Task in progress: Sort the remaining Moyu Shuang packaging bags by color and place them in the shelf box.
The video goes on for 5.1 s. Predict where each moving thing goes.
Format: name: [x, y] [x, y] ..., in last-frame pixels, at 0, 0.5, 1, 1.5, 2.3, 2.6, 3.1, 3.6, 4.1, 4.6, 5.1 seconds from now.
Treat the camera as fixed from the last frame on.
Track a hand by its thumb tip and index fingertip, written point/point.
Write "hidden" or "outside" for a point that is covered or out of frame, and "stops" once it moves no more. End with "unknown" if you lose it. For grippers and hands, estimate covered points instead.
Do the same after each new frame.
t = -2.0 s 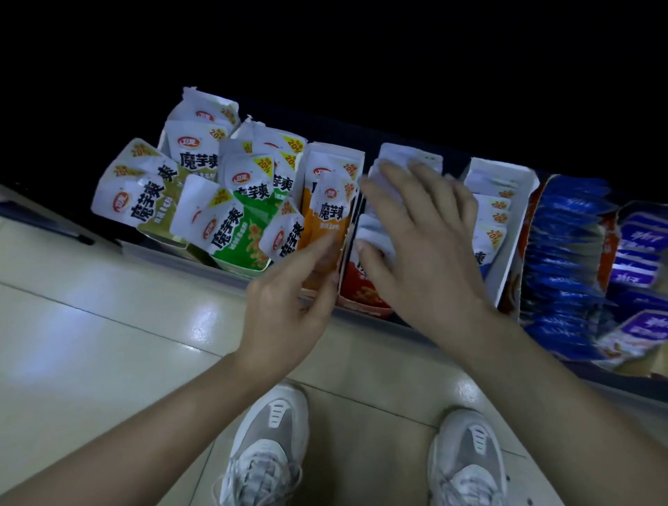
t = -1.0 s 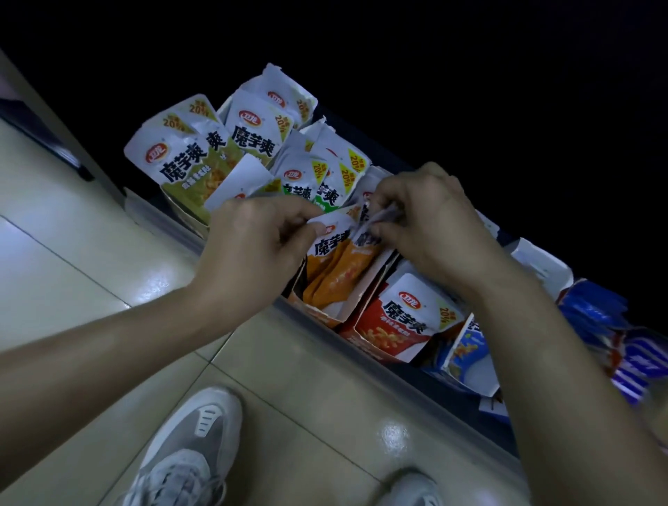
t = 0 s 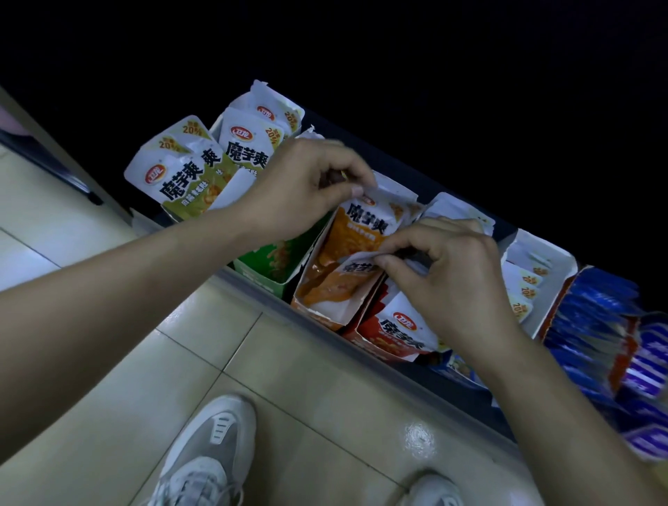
orange Moyu Shuang packet: [358, 225] [368, 215] [368, 215] [368, 215] [370, 214] [371, 214] [374, 209] stops
orange Moyu Shuang packet: [344, 280] [345, 274] [351, 262] [350, 267] [347, 269] [346, 270] [353, 246] [351, 260] [354, 254] [362, 250] [336, 269]
left hand: [359, 185]/[367, 182] [354, 257]/[366, 232] [339, 225]/[350, 224] [352, 238]/[360, 204] [346, 233]/[347, 231] [346, 233]/[347, 232] [369, 197]/[364, 172] [334, 289]/[336, 275] [344, 291]/[332, 265] [342, 264]/[341, 230] [279, 211]/[273, 162]
right hand: [378, 255]/[378, 252] [374, 247]/[374, 227] [388, 203]/[387, 197] [377, 249]/[375, 233] [386, 206]/[385, 176] [386, 203]/[385, 178] [381, 217]/[397, 186] [386, 214]/[398, 169] [387, 216]/[395, 178] [387, 215]/[392, 177] [389, 188]/[393, 174]

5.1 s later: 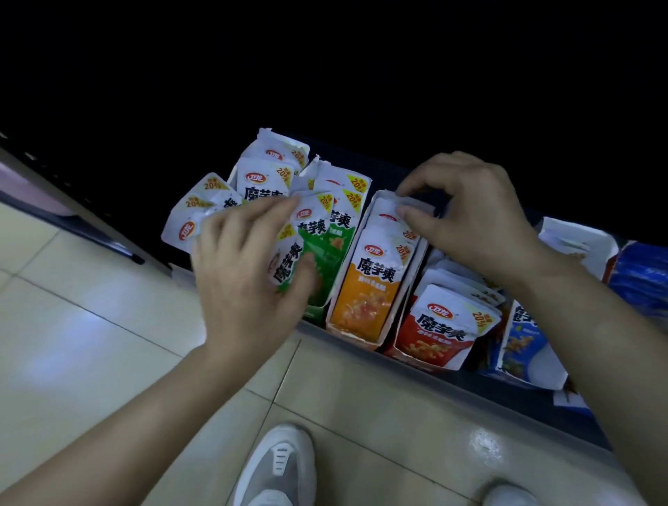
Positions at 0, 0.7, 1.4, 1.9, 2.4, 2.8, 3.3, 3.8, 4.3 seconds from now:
green Moyu Shuang packet: [285, 261] [298, 282] [297, 275] [307, 259] [315, 250] [314, 255] [317, 251] [316, 262] hidden
green Moyu Shuang packet: [316, 227] [304, 234] [319, 231] [320, 213] [331, 202] [322, 216] hidden hidden hidden
green Moyu Shuang packet: hidden hidden hidden hidden [307, 197] [301, 194] [256, 192] [294, 218] [322, 255]
left hand: [302, 246]/[288, 202] [275, 281]/[286, 270] [269, 265]/[281, 256] [313, 217]/[317, 181] [314, 175]/[295, 178] [300, 179]/[292, 185] [207, 161]/[212, 169] [254, 191]/[249, 186] [318, 244]/[321, 192]
right hand: [401, 203]/[404, 189] [320, 213]/[320, 196] [334, 200]/[337, 187] [326, 232]/[330, 202] [346, 222]/[351, 228] [350, 232]/[346, 236] [348, 220]/[348, 220] [351, 211]/[346, 183] [362, 218]/[355, 174]

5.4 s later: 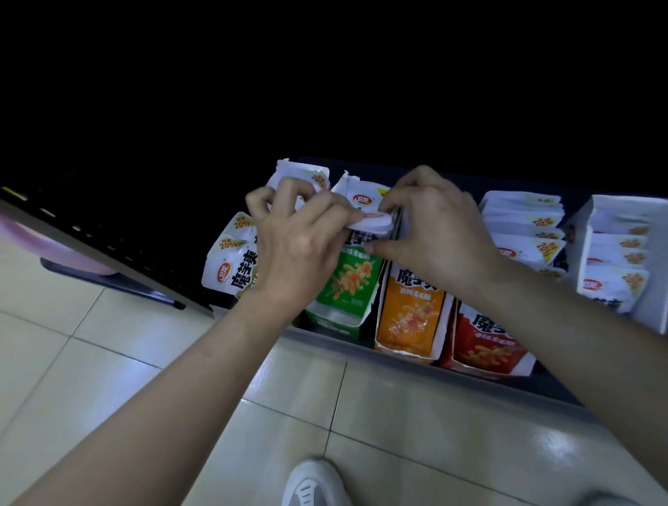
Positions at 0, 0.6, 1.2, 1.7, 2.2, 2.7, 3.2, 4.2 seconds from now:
green Moyu Shuang packet: [355, 263] [356, 262] [361, 245] [358, 239] [356, 246] [355, 248] [342, 265] [342, 265]
olive-yellow Moyu Shuang packet: [233, 270] [233, 270] [233, 270] [233, 270] [233, 270] [233, 270] [233, 270] [247, 251]
olive-yellow Moyu Shuang packet: [242, 226] [242, 226] [242, 226] [242, 226] [242, 226] [242, 226] [242, 226] [253, 235]
olive-yellow cardboard display box: [269, 287] [269, 287] [269, 287] [269, 287] [269, 287] [269, 287] [269, 287] [240, 269]
left hand: [336, 202]/[345, 207] [349, 270]/[317, 178] [357, 253]/[296, 185] [354, 257]/[309, 211] [359, 261]/[309, 203] [359, 260]/[306, 196] [247, 282]/[200, 243] [241, 222]/[247, 217]
right hand: [364, 243]/[378, 202] [372, 243]/[375, 196] [371, 207]/[378, 206] [377, 216]/[362, 160] [357, 231]/[358, 152] [368, 232]/[362, 163] [320, 220]/[320, 191] [304, 182]/[296, 174]

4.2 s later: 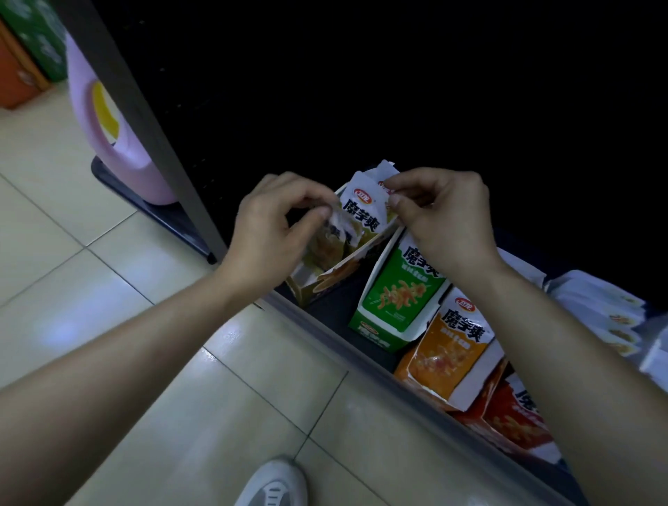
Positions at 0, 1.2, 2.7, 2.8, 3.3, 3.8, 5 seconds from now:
olive-yellow Moyu Shuang packet: [329, 238] [345, 224] [351, 239] [350, 238] [342, 247] [359, 227] [366, 233]
olive-yellow cardboard display box: [336, 256] [323, 266] [334, 261] [333, 260] [330, 266] [334, 264] [346, 252]
left hand: [326, 207]/[333, 204] [329, 239]/[319, 193] [338, 254]/[308, 226] [339, 255]/[309, 228] [335, 256]/[304, 242] [314, 253]/[313, 235] [379, 299]/[355, 247]
right hand: [396, 192]/[390, 182] [383, 193]/[390, 175] [375, 209]/[393, 183] [369, 206]/[391, 171] [356, 228]/[372, 208] [389, 193]/[398, 198] [395, 201]/[405, 164]

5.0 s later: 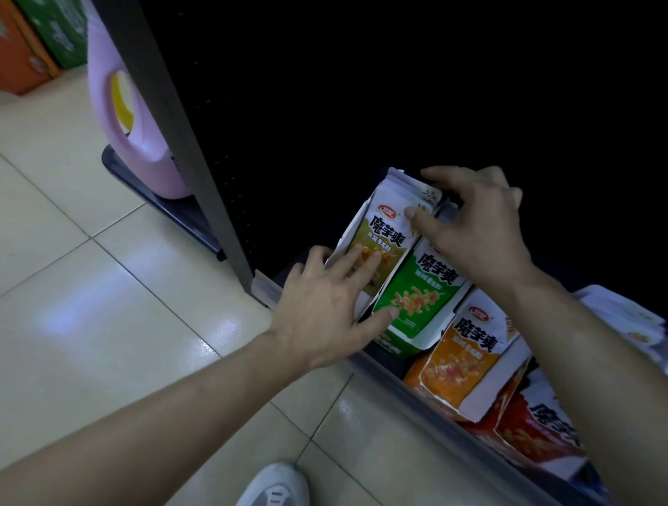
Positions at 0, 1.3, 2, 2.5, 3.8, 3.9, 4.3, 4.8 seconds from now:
left hand: [393, 304]/[369, 250] [391, 294]/[365, 257] [378, 311]/[366, 282] [340, 311]/[345, 302] [376, 366]/[367, 289] [377, 374]/[369, 291] [409, 414]/[421, 335] outside
right hand: [414, 207]/[425, 169] [444, 183]/[436, 183] [394, 273]/[403, 222] [420, 363]/[395, 344] outside/[563, 490] outside/[583, 485] outside outside

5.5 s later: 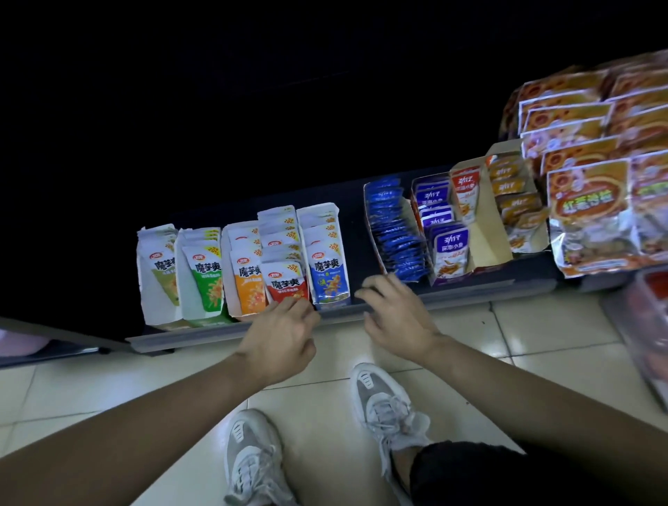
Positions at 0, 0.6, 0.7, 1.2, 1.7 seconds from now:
left hand: [304, 346]/[306, 331] [409, 304]/[407, 270] [415, 296]/[411, 263] [385, 294]/[396, 279] [401, 301]/[402, 290]
right hand: [369, 314]/[360, 296] [486, 296]/[474, 255] [484, 300]/[469, 258] [465, 310]/[453, 279] [499, 269]/[504, 264]

